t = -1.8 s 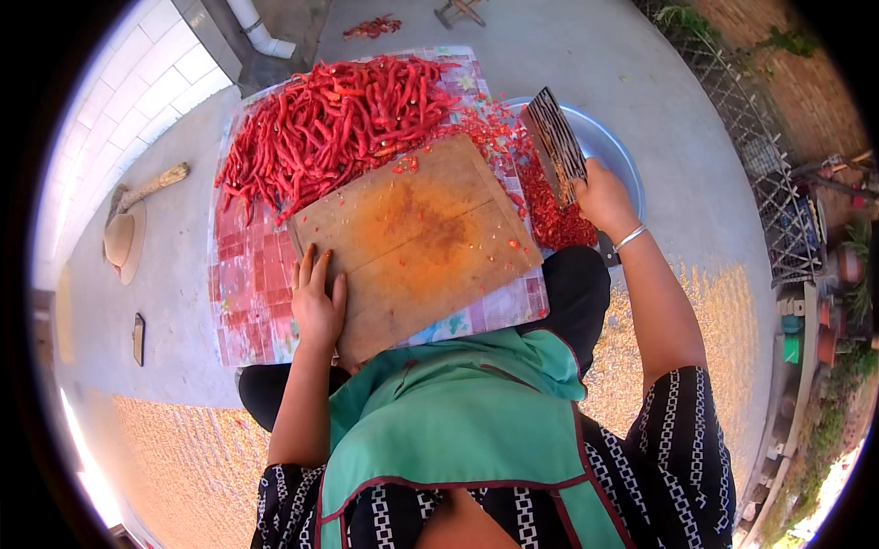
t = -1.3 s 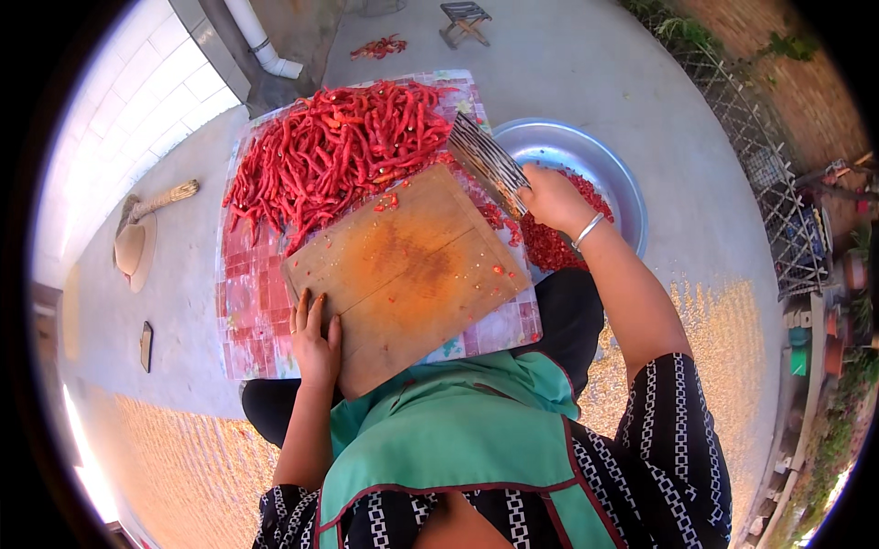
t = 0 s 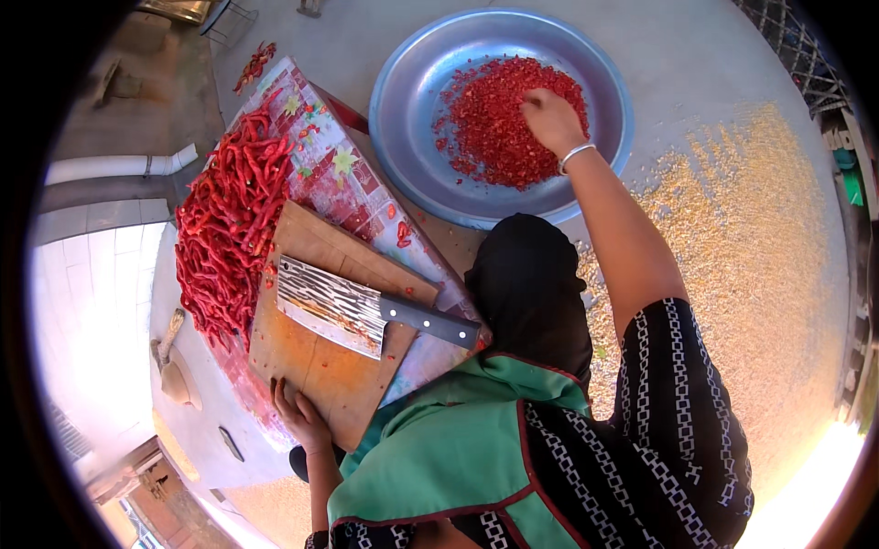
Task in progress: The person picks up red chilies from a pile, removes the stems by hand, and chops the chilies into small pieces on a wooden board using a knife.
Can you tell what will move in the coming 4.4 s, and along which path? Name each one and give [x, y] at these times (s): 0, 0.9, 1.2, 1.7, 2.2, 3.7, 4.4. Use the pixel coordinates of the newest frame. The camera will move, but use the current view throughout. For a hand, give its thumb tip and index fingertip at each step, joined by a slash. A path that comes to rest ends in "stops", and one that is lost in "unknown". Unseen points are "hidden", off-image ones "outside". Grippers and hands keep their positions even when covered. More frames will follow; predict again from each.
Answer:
large metal basin of chopped chilies: [500, 118] [492, 150] [496, 141] [435, 145] stops
left hand: [295, 395]/[278, 379] [299, 396]/[282, 380] [306, 393]/[289, 378] [261, 360]/[251, 354] [211, 360]/[212, 344] [221, 381]/[219, 368] [224, 369]/[225, 349]
right hand: [525, 102]/[524, 96] [573, 225]/[585, 229] [588, 224]/[600, 230] [288, 317]/[283, 302] [187, 282]/[181, 262] [236, 310]/[220, 295] [246, 362]/[243, 353]

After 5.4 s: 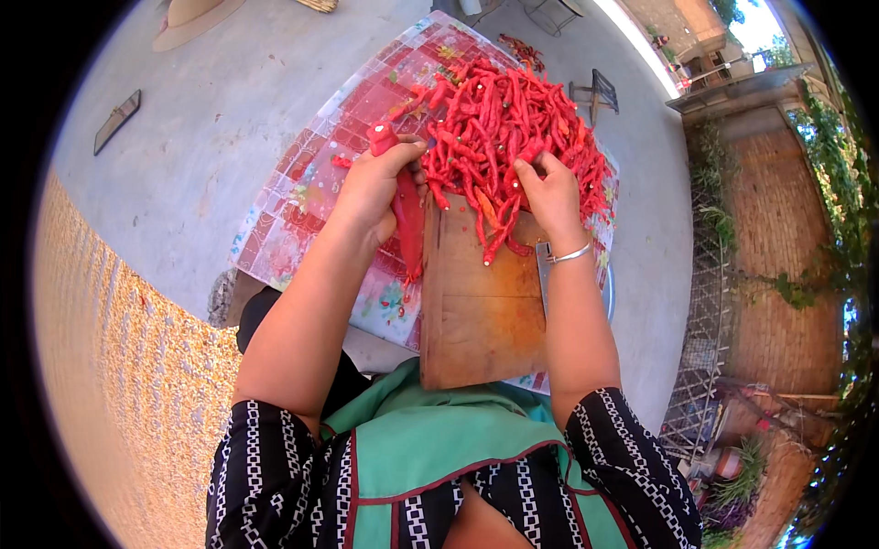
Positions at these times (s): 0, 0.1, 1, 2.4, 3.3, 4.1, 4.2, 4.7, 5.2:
bunch of red chilies: [401, 192] [402, 191] [416, 185] [435, 209] [435, 201] [439, 210] [436, 210] [444, 209] [437, 206]
left hand: [420, 141]/[421, 141] [419, 141]/[421, 142] [440, 136]/[443, 140] [452, 170]/[459, 162] [447, 178]/[465, 148] [459, 193]/[474, 161] [460, 202]/[476, 171] [470, 196]/[476, 170] [461, 193]/[470, 174]
right hand: [511, 164]/[521, 165] [505, 153]/[516, 156] [433, 177]/[440, 159] [467, 197]/[466, 183] [469, 202]/[465, 194] [466, 201]/[465, 197] [476, 194]/[474, 191] [493, 168]/[487, 156] [537, 145]/[537, 132]

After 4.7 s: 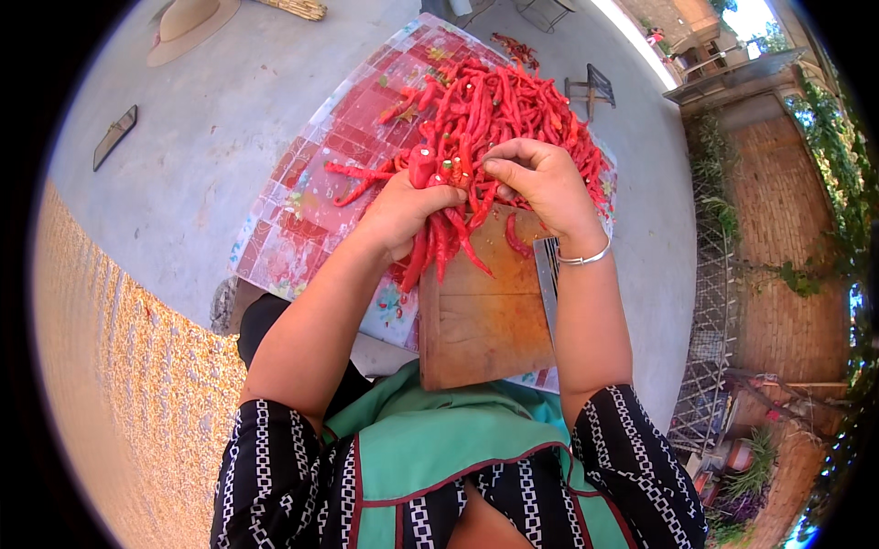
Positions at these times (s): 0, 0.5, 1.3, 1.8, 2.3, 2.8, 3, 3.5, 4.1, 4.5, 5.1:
bunch of red chilies: [437, 209] [430, 206] [448, 210] [368, 166] [295, 163] [276, 158] [287, 158] [369, 166] [291, 143] [282, 143] [314, 147]
left hand: [462, 195]/[467, 169] [453, 192]/[461, 174] [464, 187]/[475, 170] [387, 128]/[386, 114] [316, 113]/[308, 119] [293, 109]/[287, 114] [304, 110]/[297, 116] [399, 145]/[397, 124] [300, 99]/[298, 95] [260, 101]/[270, 102] [294, 99]/[301, 102]
right hand: [483, 165]/[477, 154] [525, 140]/[525, 127] [477, 166]/[461, 146] [522, 234]/[526, 226] [399, 170]/[402, 159] [396, 170]/[393, 169] [395, 179]/[389, 172] [385, 156]/[385, 142] [404, 210]/[406, 192] [456, 148]/[452, 141] [377, 189]/[387, 177]

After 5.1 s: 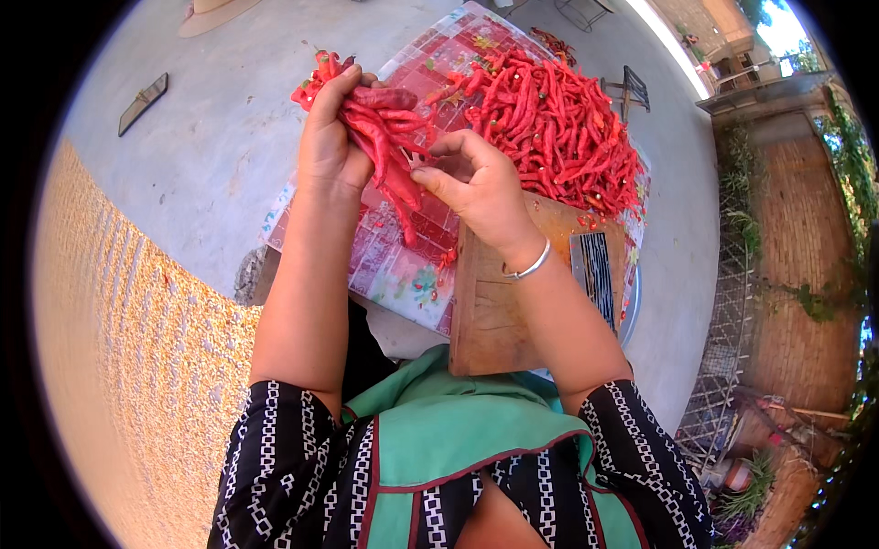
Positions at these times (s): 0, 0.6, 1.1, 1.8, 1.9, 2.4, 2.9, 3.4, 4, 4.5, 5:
bunch of red chilies: [363, 121] [306, 114] [308, 102] [328, 104] [326, 103] [454, 167] [473, 185] [483, 195] [500, 226] [493, 217] hidden
left hand: [345, 71]/[352, 75] [282, 72]/[289, 73] [290, 61]/[297, 64] [314, 66]/[319, 66] [313, 66]/[319, 66] [477, 138]/[481, 127] [499, 163]/[502, 142] [520, 187]/[516, 162] [523, 214]/[524, 189] [515, 217]/[521, 187] [532, 261]/[535, 230]
right hand: [424, 169]/[435, 157] [418, 170]/[417, 160] [475, 85]/[476, 77] [470, 139]/[496, 134] [470, 141]/[495, 132] [528, 162]/[525, 146] [510, 185]/[501, 160] [495, 205]/[510, 194] [549, 216]/[559, 208] [523, 212]/[532, 204] [574, 253]/[586, 224]

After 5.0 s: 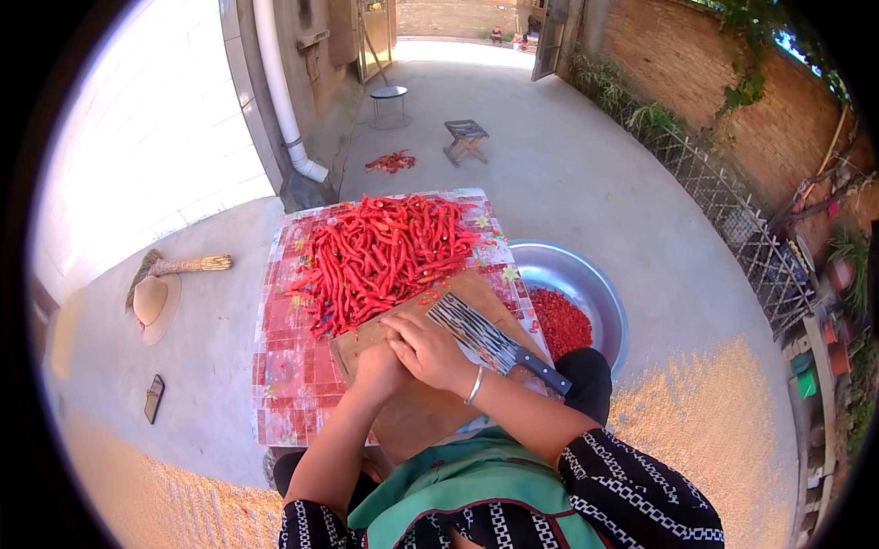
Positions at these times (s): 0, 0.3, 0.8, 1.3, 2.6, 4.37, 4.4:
cleaver with black handle: [488, 339] [488, 339] [488, 339] [488, 339] [498, 331] [492, 306] [491, 305]
bunch of red chilies: hidden hidden hidden [426, 356] [474, 346] [496, 342] [496, 342]
left hand: [413, 357]/[401, 336] [438, 355]/[423, 337] [432, 352]/[411, 326] [435, 374]/[423, 363] [484, 358]/[472, 352] [504, 355]/[503, 341] [504, 354]/[503, 341]
right hand: [402, 338]/[395, 314] [419, 340]/[418, 315] [421, 342]/[418, 322] [447, 345]/[449, 328] [549, 363]/[556, 349] [549, 332]/[543, 318] [550, 334]/[545, 319]

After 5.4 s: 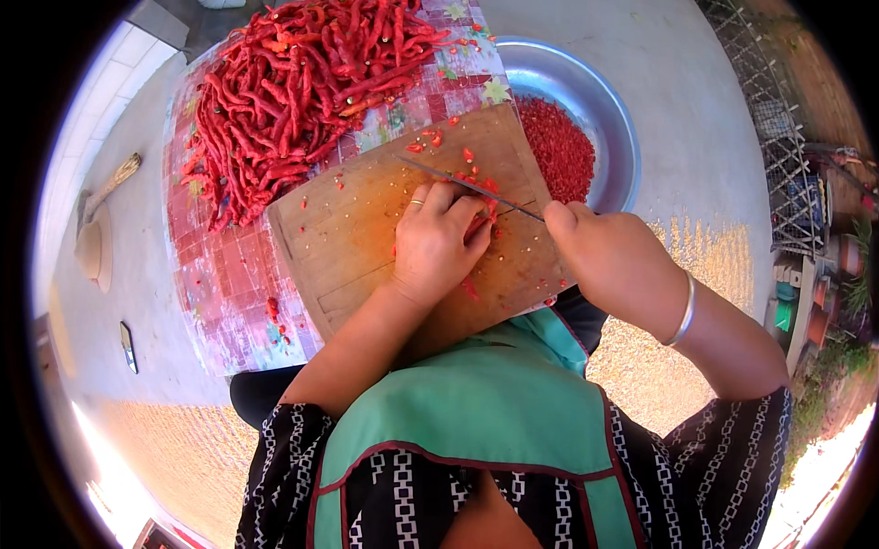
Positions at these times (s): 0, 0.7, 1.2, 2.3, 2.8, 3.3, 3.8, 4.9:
cleaver with black handle: [481, 189] [445, 171] [443, 168] [442, 171] [441, 178] [440, 181] [432, 186] [427, 183]
bunch of red chilies: [472, 217] [476, 215] [473, 214] [472, 219] [467, 222] [467, 225] [454, 226] [458, 228]
left hand: [481, 223]/[481, 207] [481, 224]/[480, 210] [479, 228]/[473, 214] [477, 231]/[477, 218] [474, 231]/[473, 220] [473, 237]/[468, 221] [457, 249]/[451, 234] [461, 239]/[455, 230]
right hand: [570, 241]/[571, 229] [534, 216]/[534, 202] [534, 223]/[535, 208] [526, 221]/[526, 205] [525, 226]/[525, 211] [523, 228]/[522, 211] [509, 223]/[509, 212] [523, 238]/[522, 221]

